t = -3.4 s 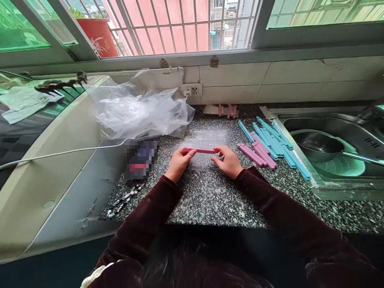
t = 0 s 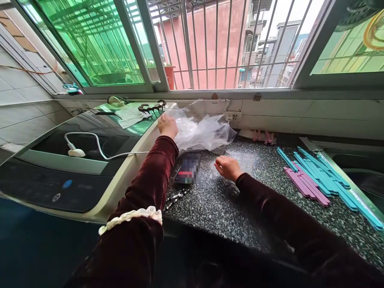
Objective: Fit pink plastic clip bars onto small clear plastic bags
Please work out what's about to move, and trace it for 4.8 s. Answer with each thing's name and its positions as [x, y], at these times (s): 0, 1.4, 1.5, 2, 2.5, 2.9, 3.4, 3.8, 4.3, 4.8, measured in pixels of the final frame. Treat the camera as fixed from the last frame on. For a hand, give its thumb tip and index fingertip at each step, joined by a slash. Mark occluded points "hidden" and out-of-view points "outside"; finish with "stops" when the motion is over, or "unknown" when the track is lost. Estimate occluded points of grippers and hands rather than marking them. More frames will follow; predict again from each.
small clear plastic bag: [183, 128] [254, 171] [256, 175] [253, 175] [258, 188] [256, 191] [257, 191] [259, 190] [257, 200] [260, 211]
left hand: [174, 125]/[175, 123] [238, 186]/[239, 187] [236, 187]/[238, 190] [248, 201]/[241, 190] [240, 194]/[233, 188] [239, 207]/[233, 197] [242, 181]/[238, 178] [237, 175]/[233, 165] [303, 277]/[290, 233] [253, 240]/[260, 242]
right hand: [215, 163]/[217, 165] [284, 194]/[277, 185] [286, 200]/[281, 195] [283, 188]/[280, 187] [310, 206]/[299, 200] [282, 179]/[284, 178] [289, 174]/[287, 176] [290, 173]/[288, 176] [295, 176]/[294, 179] [287, 186]/[283, 185]

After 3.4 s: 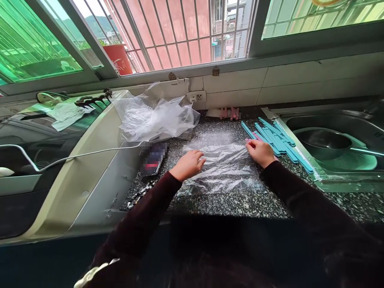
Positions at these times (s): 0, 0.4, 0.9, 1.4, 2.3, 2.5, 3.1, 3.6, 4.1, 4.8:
small clear plastic bag: [222, 166] [225, 165] [221, 175] [220, 184] [210, 170] [208, 167] [200, 162] [204, 168] stops
left hand: [205, 161]/[203, 159] [204, 157]/[201, 148] [255, 226]/[246, 196] [214, 210]/[219, 210] [188, 181]/[191, 182] [183, 175]/[186, 177] [176, 170]/[178, 175] [191, 185]/[173, 169] [190, 176]/[180, 162] [186, 173]/[173, 162]
right hand: [248, 145]/[248, 147] [249, 144]/[249, 147] [253, 146]/[253, 148] [246, 156]/[243, 156] [236, 180]/[231, 172] [228, 171]/[226, 171] [225, 168]/[226, 170] [233, 172]/[236, 175] [221, 150]/[219, 151] [222, 149]/[221, 151]

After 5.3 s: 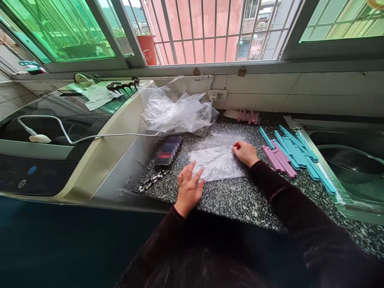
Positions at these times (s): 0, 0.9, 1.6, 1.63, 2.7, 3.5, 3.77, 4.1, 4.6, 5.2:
small clear plastic bag: [216, 163] [212, 176] [215, 184] [217, 185] [256, 189] [255, 175] [255, 170] [255, 173] [250, 176] [247, 179]
left hand: [202, 180]/[204, 169] [203, 211]/[208, 203] [213, 219]/[217, 219] [216, 221]/[219, 219] [233, 186]/[237, 184] [236, 177]/[234, 179] [235, 168]/[233, 174] [235, 174]/[233, 173] [228, 177]/[227, 160] [244, 196]/[246, 189]
right hand: [233, 148]/[233, 148] [228, 187]/[230, 190] [222, 212]/[222, 203] [224, 209]/[224, 203] [266, 190]/[265, 191] [272, 172]/[273, 185] [276, 175]/[278, 186] [271, 189]/[272, 191] [267, 194]/[268, 196] [271, 198]/[273, 194]

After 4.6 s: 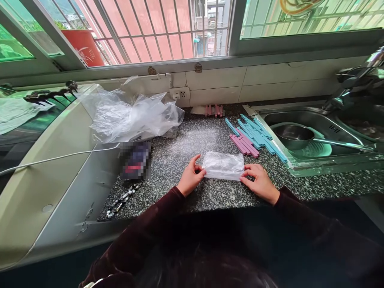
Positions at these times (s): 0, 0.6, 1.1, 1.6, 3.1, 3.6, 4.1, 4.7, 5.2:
small clear plastic bag: [223, 166] [221, 169] [216, 162] [201, 153] [206, 169] [205, 174] [207, 184] [204, 171] [213, 160]
left hand: [204, 172]/[200, 156] [222, 185]/[222, 179] [218, 172]/[216, 169] [192, 146]/[197, 152] [206, 151]/[202, 156] [209, 156]/[206, 158] [215, 164]/[211, 162] [205, 152]/[202, 151] [209, 164]/[210, 162]
right hand: [240, 177]/[242, 179] [242, 180]/[244, 176] [234, 166]/[232, 167] [217, 147]/[218, 151] [215, 153]/[215, 153] [213, 155]/[211, 155] [210, 158]/[208, 159] [214, 156]/[216, 159] [218, 147]/[219, 149]

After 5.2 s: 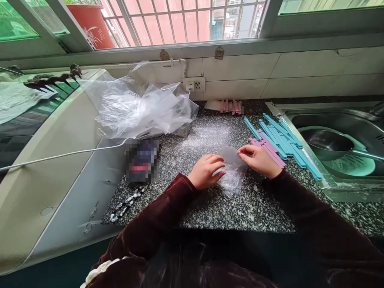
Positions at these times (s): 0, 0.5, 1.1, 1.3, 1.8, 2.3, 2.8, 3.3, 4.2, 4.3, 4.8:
small clear plastic bag: [230, 168] [223, 172] [221, 173] [222, 175] [221, 176] [222, 177] [223, 178] [221, 172] [223, 173] [222, 167] [213, 159]
left hand: [224, 172]/[225, 169] [210, 164]/[213, 162] [215, 168]/[216, 167] [213, 165]/[214, 163] [212, 160]/[211, 157] [217, 161]/[216, 163] [218, 161]/[215, 164] [216, 159]/[212, 163] [222, 162]/[216, 166] [220, 158]/[214, 163] [215, 156]/[212, 156]
right hand: [237, 153]/[237, 155] [231, 164]/[229, 165] [223, 181]/[226, 178] [227, 174]/[230, 175] [231, 169]/[235, 171] [226, 171]/[230, 175] [225, 175]/[228, 176] [228, 166]/[230, 168] [232, 160]/[233, 160] [227, 166]/[232, 168] [237, 156]/[239, 156]

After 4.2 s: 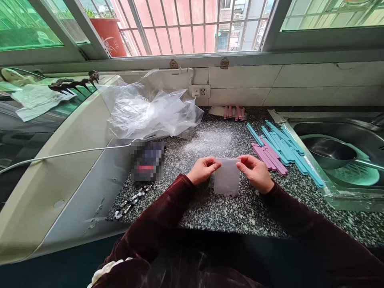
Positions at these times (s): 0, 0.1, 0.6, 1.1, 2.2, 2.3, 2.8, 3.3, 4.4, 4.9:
small clear plastic bag: [226, 176] [225, 170] [217, 162] [217, 166] [218, 173] [218, 173] [216, 175] stops
pink plastic clip bar: hidden [264, 156] [264, 156] [261, 153] [230, 161] [230, 161] [227, 163] stops
left hand: [225, 165]/[219, 168] [223, 161]/[217, 165] [219, 159]/[215, 159] [220, 162]/[218, 159] [221, 166]/[221, 164] [222, 167]/[221, 165] [223, 161]/[221, 164] [220, 158]/[220, 161] stops
right hand: [235, 163]/[236, 163] [230, 169]/[235, 171] [240, 160]/[241, 160] [259, 156]/[263, 158] [234, 165]/[235, 165] [234, 166]/[235, 166] [232, 167]/[232, 164] [231, 168]/[232, 163] [233, 166]/[230, 165] [232, 167]/[228, 166]

